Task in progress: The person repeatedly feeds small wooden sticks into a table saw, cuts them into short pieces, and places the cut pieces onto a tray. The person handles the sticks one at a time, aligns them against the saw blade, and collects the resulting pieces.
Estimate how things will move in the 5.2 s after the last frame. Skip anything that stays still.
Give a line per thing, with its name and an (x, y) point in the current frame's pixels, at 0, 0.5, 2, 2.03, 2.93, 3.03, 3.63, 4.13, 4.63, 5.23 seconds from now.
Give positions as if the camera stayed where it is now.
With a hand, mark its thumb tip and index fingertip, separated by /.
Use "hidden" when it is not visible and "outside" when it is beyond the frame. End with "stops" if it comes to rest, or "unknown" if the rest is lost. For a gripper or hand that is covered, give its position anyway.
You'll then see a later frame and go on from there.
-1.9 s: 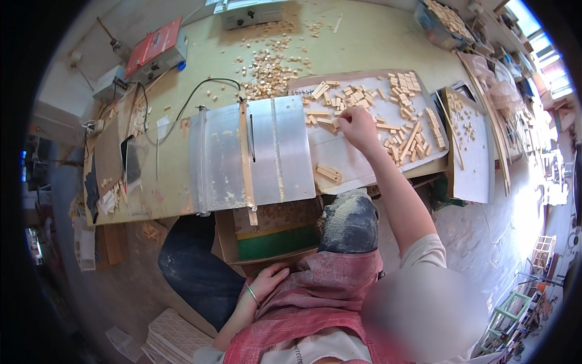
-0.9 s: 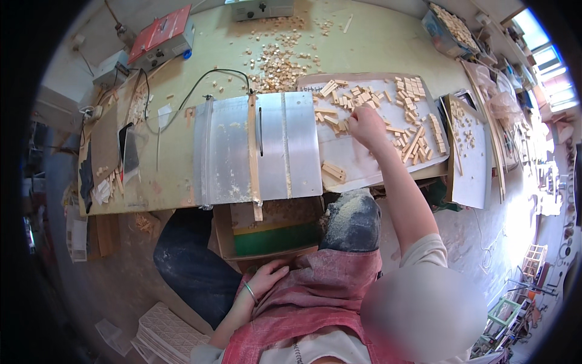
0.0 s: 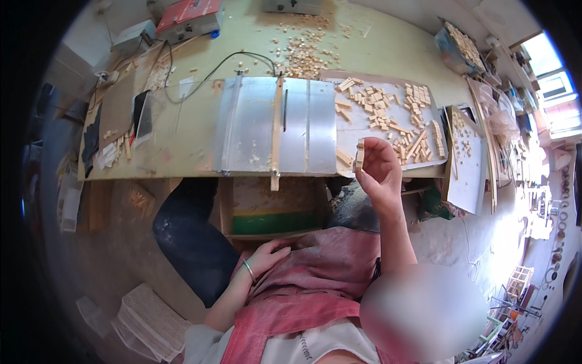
first bunch of short wooden sticks: (359, 157) (313, 160) (299, 149) (299, 149) (292, 155) (290, 155) (287, 156) (285, 156) (284, 155) (286, 149)
left hand: (289, 250)/(290, 242) (285, 247)/(287, 238) (282, 247)/(283, 235) (281, 246)/(281, 233) (292, 166)/(289, 139) (291, 166)/(289, 141) (284, 169)/(284, 144) (283, 168)/(282, 143) (280, 170)/(279, 143) (279, 160)/(278, 139)
right hand: (356, 171)/(362, 139) (313, 182)/(316, 144) (309, 171)/(306, 163) (311, 170)/(310, 162) (301, 159)/(303, 143) (301, 160)/(301, 146) (297, 163)/(295, 148) (297, 168)/(294, 153) (295, 166)/(290, 152) (293, 160)/(290, 146)

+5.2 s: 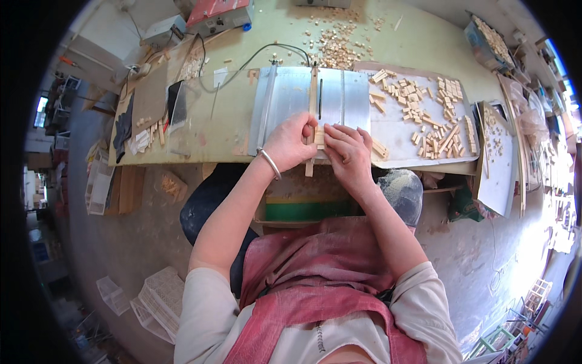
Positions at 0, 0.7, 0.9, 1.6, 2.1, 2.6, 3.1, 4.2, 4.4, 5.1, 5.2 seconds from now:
first bunch of short wooden sticks: (320, 137) (320, 122) (322, 117) (322, 103) (320, 138) (320, 135) (320, 122) (321, 109) hidden hidden hidden
left hand: (313, 148)/(313, 127) (314, 132)/(314, 114) (315, 128)/(314, 109) (316, 115)/(314, 96) (312, 148)/(311, 130) (315, 146)/(313, 124) (315, 134)/(313, 114) (313, 130)/(312, 111) (308, 158)/(310, 147) (253, 184)/(255, 170) (255, 186)/(257, 173)
right hand: (327, 148)/(324, 135) (329, 131)/(325, 119) (329, 127)/(325, 115) (329, 110)/(327, 100) (328, 146)/(325, 134) (328, 146)/(327, 135) (328, 134)/(328, 131) (359, 109)/(359, 107) (402, 117)/(403, 115) (361, 104)/(367, 102) (364, 106)/(369, 103)

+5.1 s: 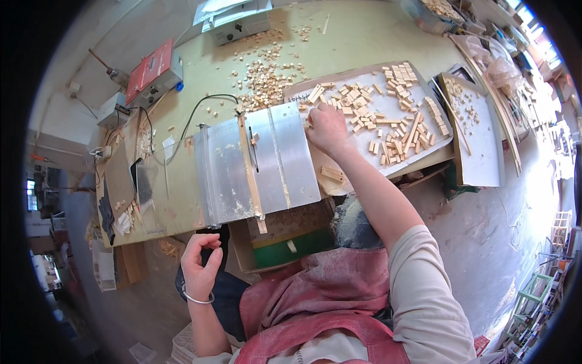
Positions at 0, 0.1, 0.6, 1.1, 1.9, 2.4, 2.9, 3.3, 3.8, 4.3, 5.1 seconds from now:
second bunch of short wooden sticks: hidden hidden (347, 144) (347, 144) (347, 144) (347, 144) (347, 144) (344, 142) (345, 143) (344, 143) (318, 158)
left hand: (219, 251)/(216, 238) (222, 252)/(220, 239) (229, 255)/(227, 244) (230, 256)/(227, 246) (233, 257)/(232, 246) (234, 257)/(234, 246) (236, 256)/(235, 245) (237, 258)/(236, 247) (238, 259)/(237, 249) (239, 260)/(237, 250) (233, 254)/(231, 246)
right hand: (306, 129)/(312, 124) (309, 131)/(314, 125) (364, 131)/(364, 125) (360, 129)/(358, 123) (359, 129)/(361, 127) (366, 128)/(366, 124) (353, 115)/(352, 114) (353, 132)/(354, 129) (361, 145)/(364, 147) (352, 151)/(353, 131) (331, 162)/(334, 146)

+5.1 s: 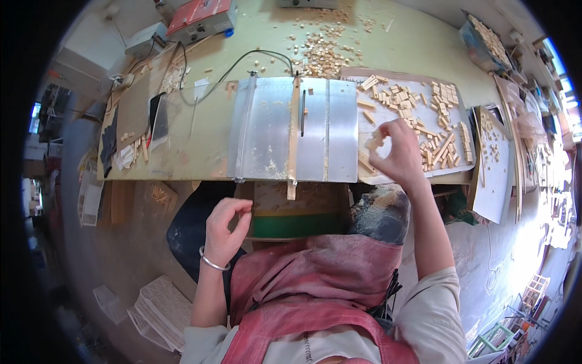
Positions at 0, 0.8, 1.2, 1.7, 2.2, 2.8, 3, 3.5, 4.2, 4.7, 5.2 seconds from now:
second bunch of short wooden sticks: (375, 142) (303, 159) (302, 161) (302, 159) (302, 144) (302, 126) (303, 122) (304, 118) (299, 149) (301, 137) (302, 123)
left hand: (247, 214)/(248, 205) (301, 171)/(300, 145) (299, 170)/(301, 144) (299, 169)/(298, 144) (298, 154)/(298, 131) (300, 139)/(297, 118) (300, 135)/(297, 115) (300, 135)/(297, 113) (299, 162)/(298, 137) (299, 150)/(297, 128) (301, 136)/(298, 113)
right hand: (372, 151)/(380, 137) (303, 187)/(320, 136) (312, 183)/(323, 140) (316, 169)/(314, 146) (318, 155)/(313, 132) (318, 139)/(315, 117) (318, 134)/(316, 113) (319, 128)/(317, 109) (312, 159)/(313, 140) (312, 149)/(314, 147) (312, 137)/(314, 136)

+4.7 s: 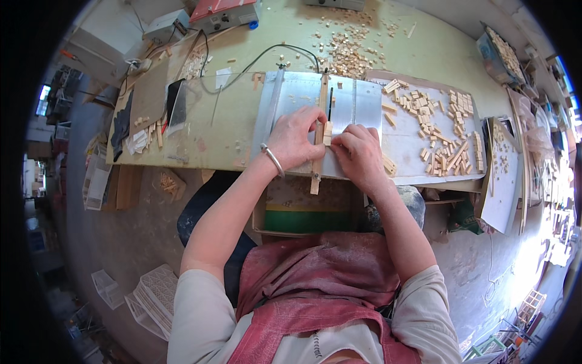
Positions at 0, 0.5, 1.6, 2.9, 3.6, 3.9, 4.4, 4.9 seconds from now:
second bunch of short wooden sticks: (327, 134) (329, 120) hidden hidden hidden hidden hidden hidden
long thin wooden stick: (492, 161) (492, 161) (492, 161) (488, 159) (395, 141) (388, 125) (430, 125) (410, 159)
left hand: (320, 147)/(320, 124) (323, 133)/(321, 111) (307, 197)/(310, 187) (301, 214)/(309, 190) (332, 221)/(336, 207) (302, 228)/(303, 218) (294, 232)/(295, 225) (295, 229)/(298, 222)
right hand: (334, 147)/(336, 145) (334, 135)/(337, 134) (473, 195)/(475, 192) (483, 175)/(484, 174) (433, 158)/(431, 154) (422, 137)/(420, 134) (445, 151)/(444, 148) (427, 147)/(434, 142)

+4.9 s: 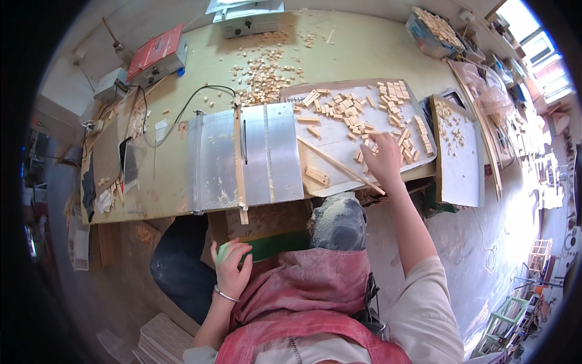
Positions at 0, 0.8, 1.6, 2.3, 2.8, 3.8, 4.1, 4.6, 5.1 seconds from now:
third bunch of short wooden sticks: hidden (334, 131) (316, 155) (257, 181) (257, 181) (256, 177) (255, 168) (255, 156) (255, 145)
left hand: (250, 257)/(249, 250) (249, 254)/(249, 247) (226, 247)/(220, 241) (252, 196)/(247, 171) (253, 195)/(247, 171) (250, 191)/(244, 168) (248, 181)/(243, 161) (247, 169)/(242, 150) (248, 160)/(242, 142)
right hand: (362, 147)/(369, 140) (343, 122)/(344, 117) (313, 165)/(320, 146) (262, 215)/(266, 166) (268, 205)/(264, 167) (265, 190)/(258, 170) (263, 180)/(257, 161) (262, 168)/(257, 147) (261, 157)/(258, 138)

